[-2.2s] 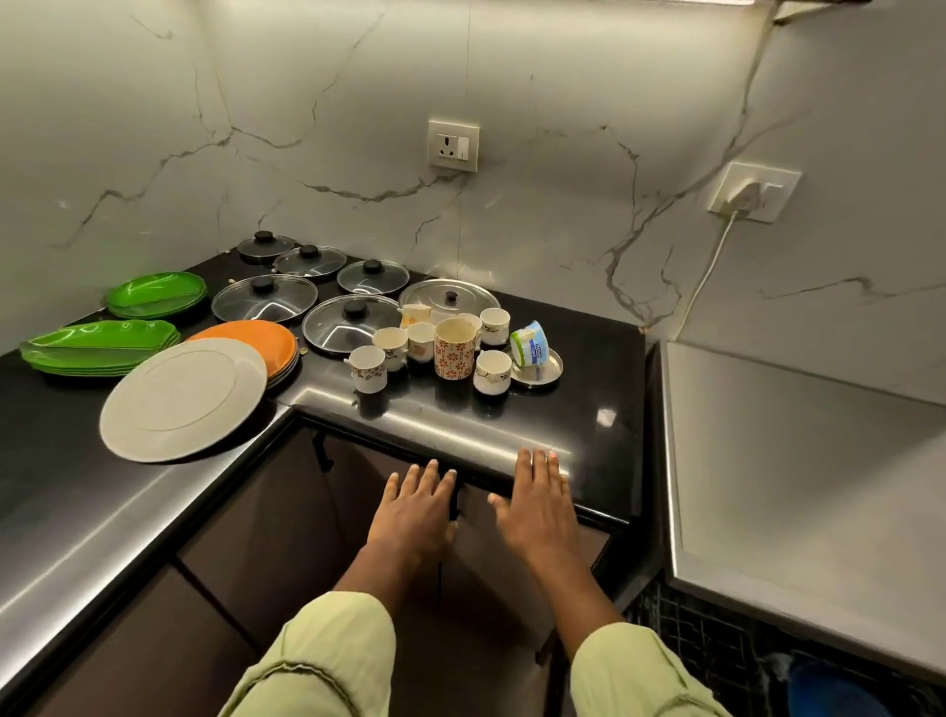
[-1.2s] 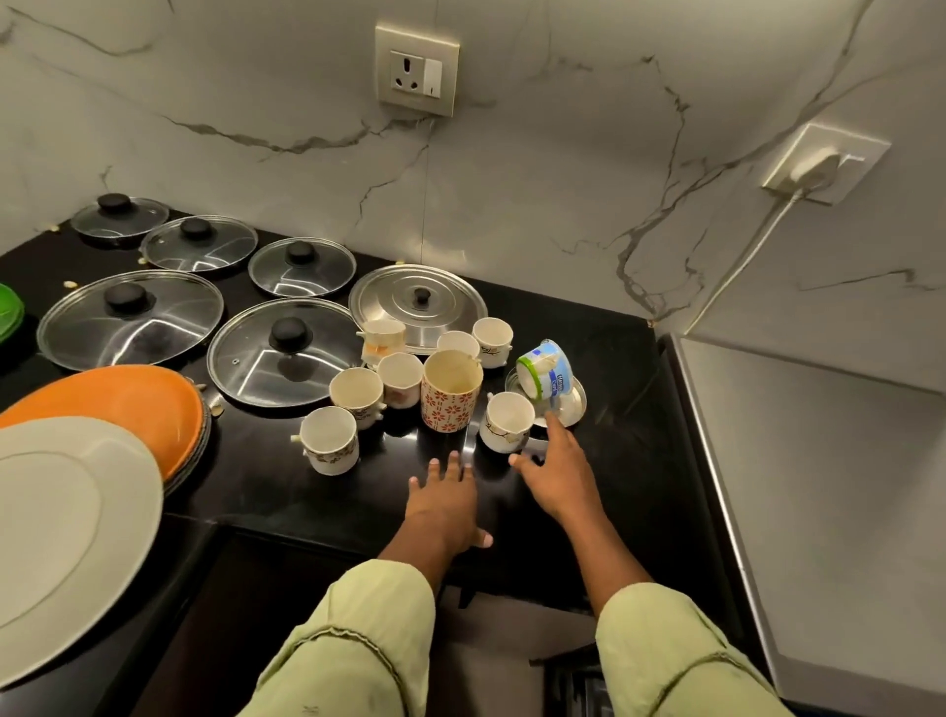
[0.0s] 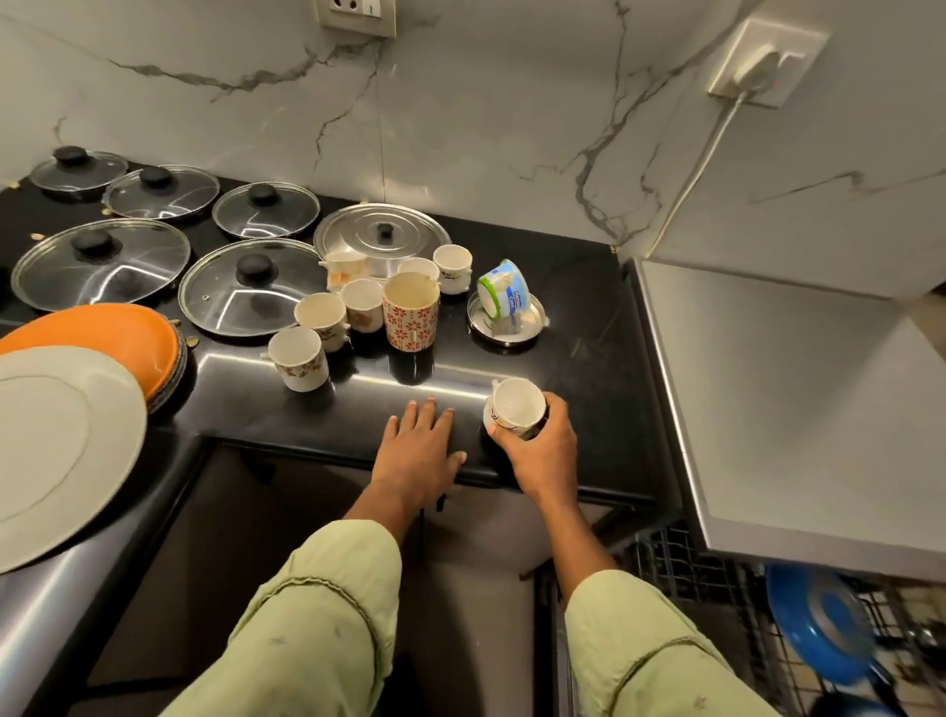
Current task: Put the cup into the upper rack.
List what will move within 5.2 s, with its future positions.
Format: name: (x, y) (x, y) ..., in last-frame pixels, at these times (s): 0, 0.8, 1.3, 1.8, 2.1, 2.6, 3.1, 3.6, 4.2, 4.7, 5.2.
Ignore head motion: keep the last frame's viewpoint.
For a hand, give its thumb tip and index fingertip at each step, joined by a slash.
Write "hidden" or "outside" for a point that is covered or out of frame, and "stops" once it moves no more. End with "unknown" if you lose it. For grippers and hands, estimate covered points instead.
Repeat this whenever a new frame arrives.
small white cup with dark floral pattern: (516, 408) (677, 685) outside outside (796, 670) (710, 576) (662, 549) stops
left hand: (463, 450)/(449, 400) outside/(573, 656) outside outside/(782, 712) (733, 677)/(710, 620) (694, 617)/(680, 572) (677, 630)/(662, 586) (678, 626)/(660, 586) (703, 636)/(687, 585) outside outside
right hand: (489, 429)/(532, 397) outside/(698, 662) outside outside (786, 696)/(805, 647) (709, 598)/(710, 548) (667, 567)/(662, 531) (665, 568)/(674, 533) (701, 628)/(709, 575) outside/(795, 682) outside

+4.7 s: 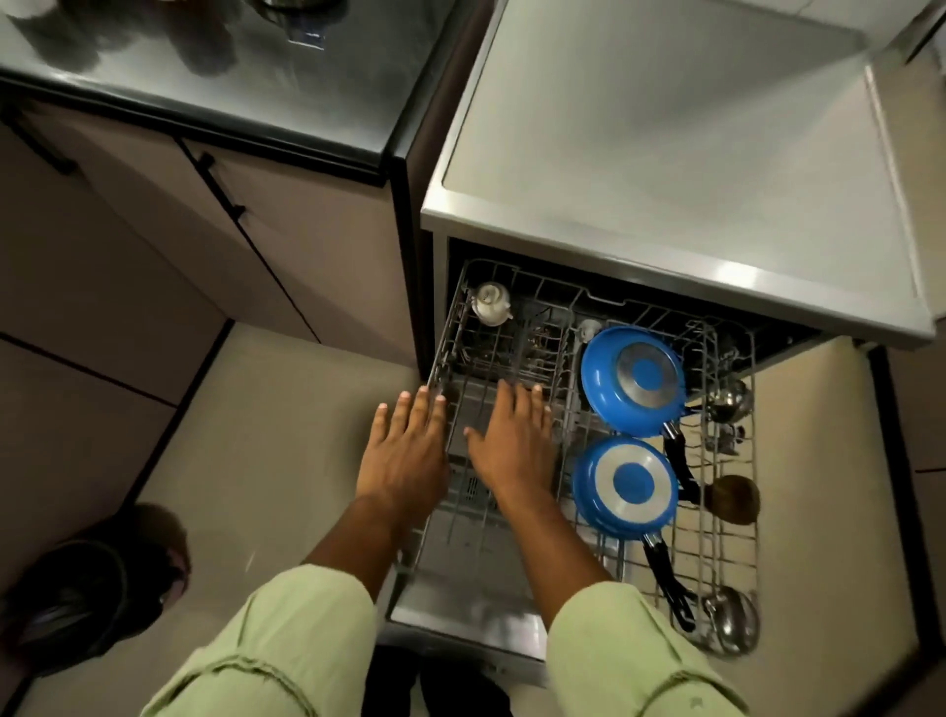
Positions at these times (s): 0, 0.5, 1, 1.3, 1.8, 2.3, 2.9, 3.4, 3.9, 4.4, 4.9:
small white cup with colorful flowers: (22, 4) (22, 4) (22, 4) (22, 4) (22, 4) (22, 4) outside outside (7, 25) (29, 84) (59, 251)
left hand: (445, 447)/(435, 386) (298, 438)/(283, 352) outside outside outside outside outside outside outside outside outside
right hand: (468, 420)/(510, 371) (355, 406)/(406, 327) outside/(22, 164) outside outside outside outside outside outside outside/(5, 49) outside/(52, 223)

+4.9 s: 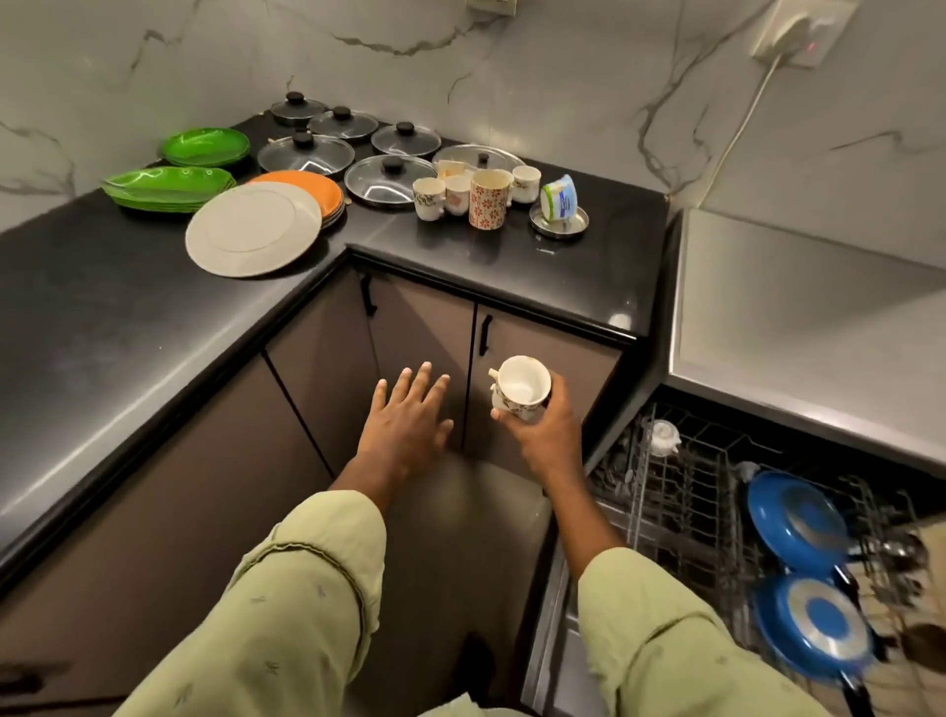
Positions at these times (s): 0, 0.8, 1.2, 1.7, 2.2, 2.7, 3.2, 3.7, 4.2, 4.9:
small white cup with colorful flowers: (520, 387) (670, 564) (724, 530) (681, 477) (665, 468) (657, 460) stops
left hand: (450, 416)/(444, 366) (592, 586)/(589, 522) (672, 537)/(665, 490) (659, 501)/(650, 464) (652, 511)/(641, 470) (650, 512)/(639, 471) (663, 504)/(654, 461) (639, 544)/(625, 507) (472, 475)/(468, 451) (403, 352)/(403, 327)
right hand: (490, 414)/(532, 374) (640, 595)/(686, 550) (702, 553)/(729, 517) (678, 490)/(693, 462) (666, 479)/(671, 443) (658, 477)/(668, 441) (666, 517)/(689, 474) (657, 540)/(665, 505) (510, 464)/(532, 415) (446, 320)/(468, 279)

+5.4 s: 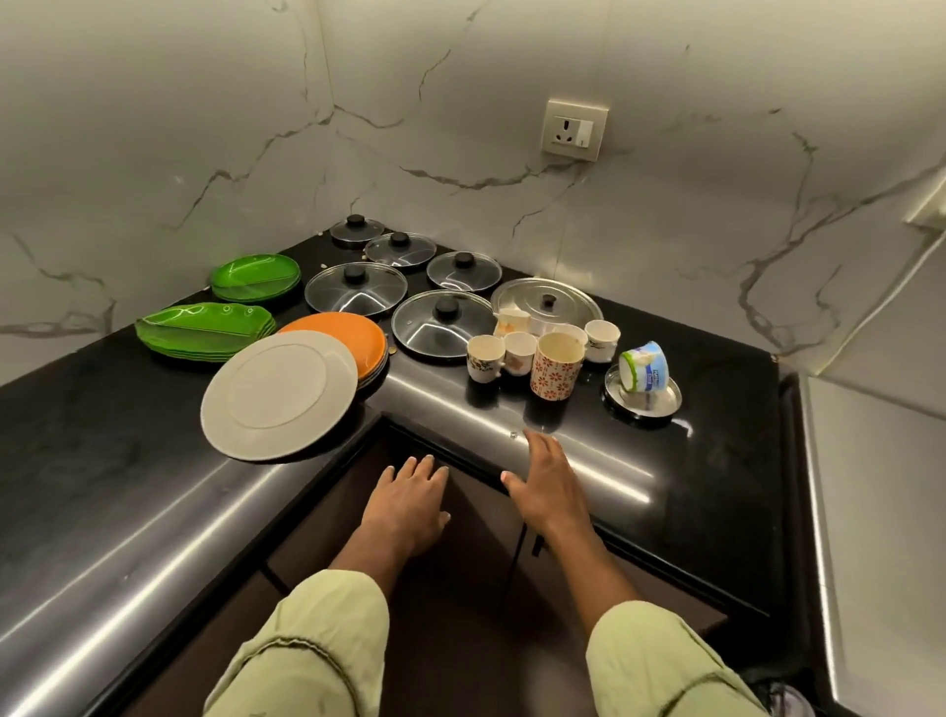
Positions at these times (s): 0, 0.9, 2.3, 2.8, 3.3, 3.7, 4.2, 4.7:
small cream cup with dark pattern: (485, 358) (485, 358) (518, 460) (568, 621) outside outside outside outside
left hand: (448, 509)/(447, 455) (407, 439)/(448, 396) (464, 503)/(461, 457) (502, 683)/(498, 600) outside outside outside outside
right hand: (502, 471)/(526, 423) (465, 385)/(501, 358) (488, 478)/(533, 449) (528, 655)/(587, 605) outside outside outside outside

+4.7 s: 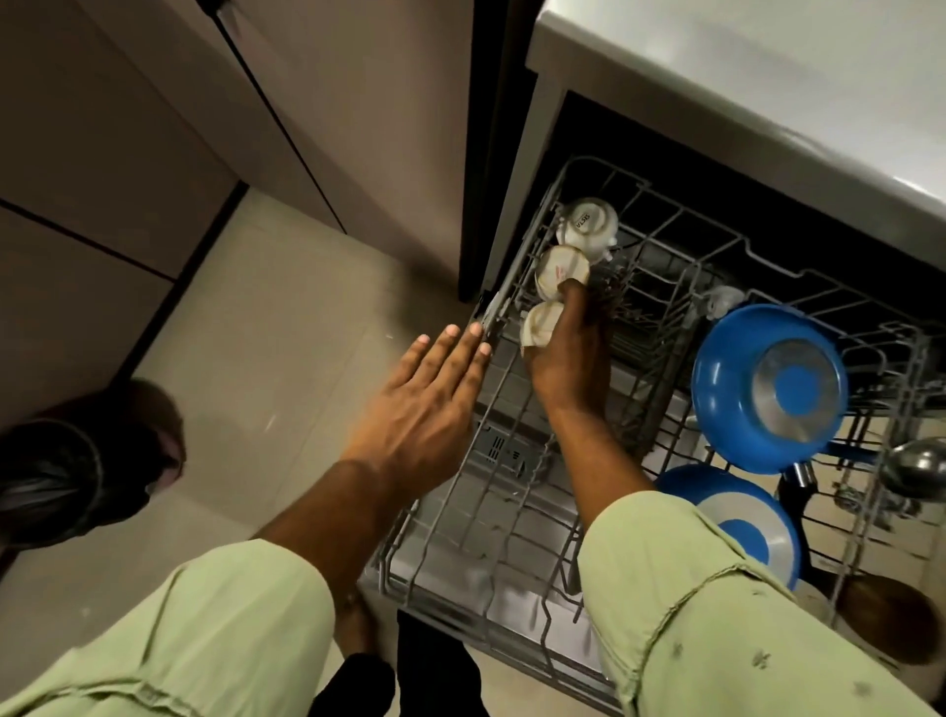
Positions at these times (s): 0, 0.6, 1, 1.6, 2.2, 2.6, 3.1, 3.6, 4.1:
left hand: (480, 393)/(485, 326) (483, 397)/(483, 323) (457, 434)/(470, 344) outside unknown
right hand: (530, 347)/(563, 284) (527, 377)/(583, 300) (505, 442)/(563, 366) (72, 388)/(160, 239) unknown

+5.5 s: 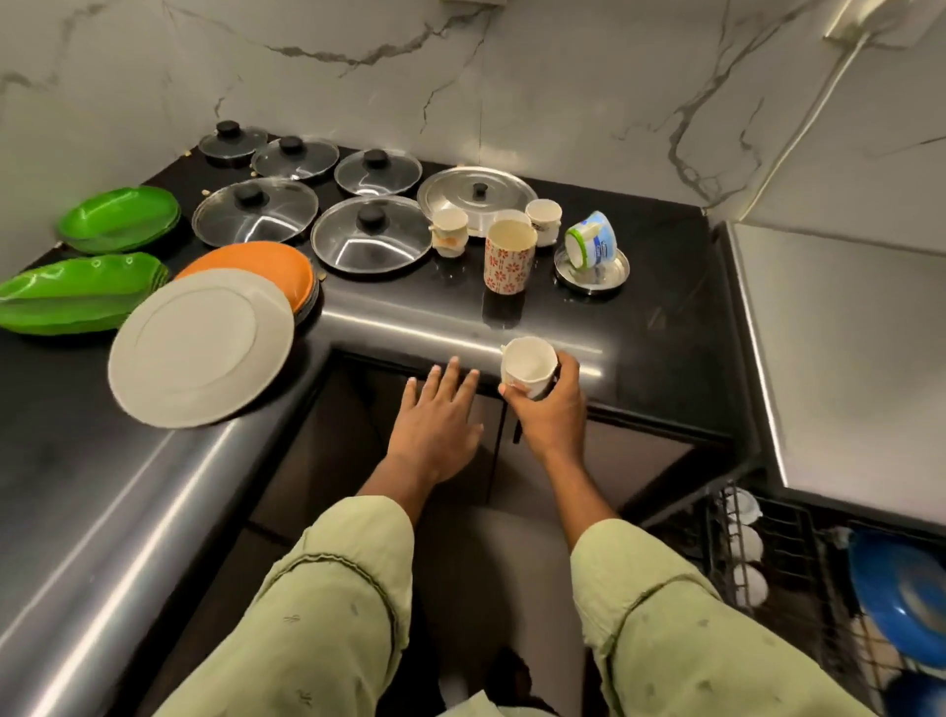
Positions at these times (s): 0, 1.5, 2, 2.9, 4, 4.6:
small white cup with red motif: (528, 367) (835, 697) (768, 657) (759, 643) (759, 643) hidden
left hand: (482, 419)/(473, 363) outside/(781, 677) (793, 704)/(765, 641) (794, 707)/(759, 641) (662, 681)/(637, 615) (501, 504)/(496, 449)
right hand: (499, 387)/(546, 354) outside/(841, 670) (767, 679)/(777, 621) (756, 689)/(775, 618) (675, 665)/(701, 589) (540, 462)/(577, 401)

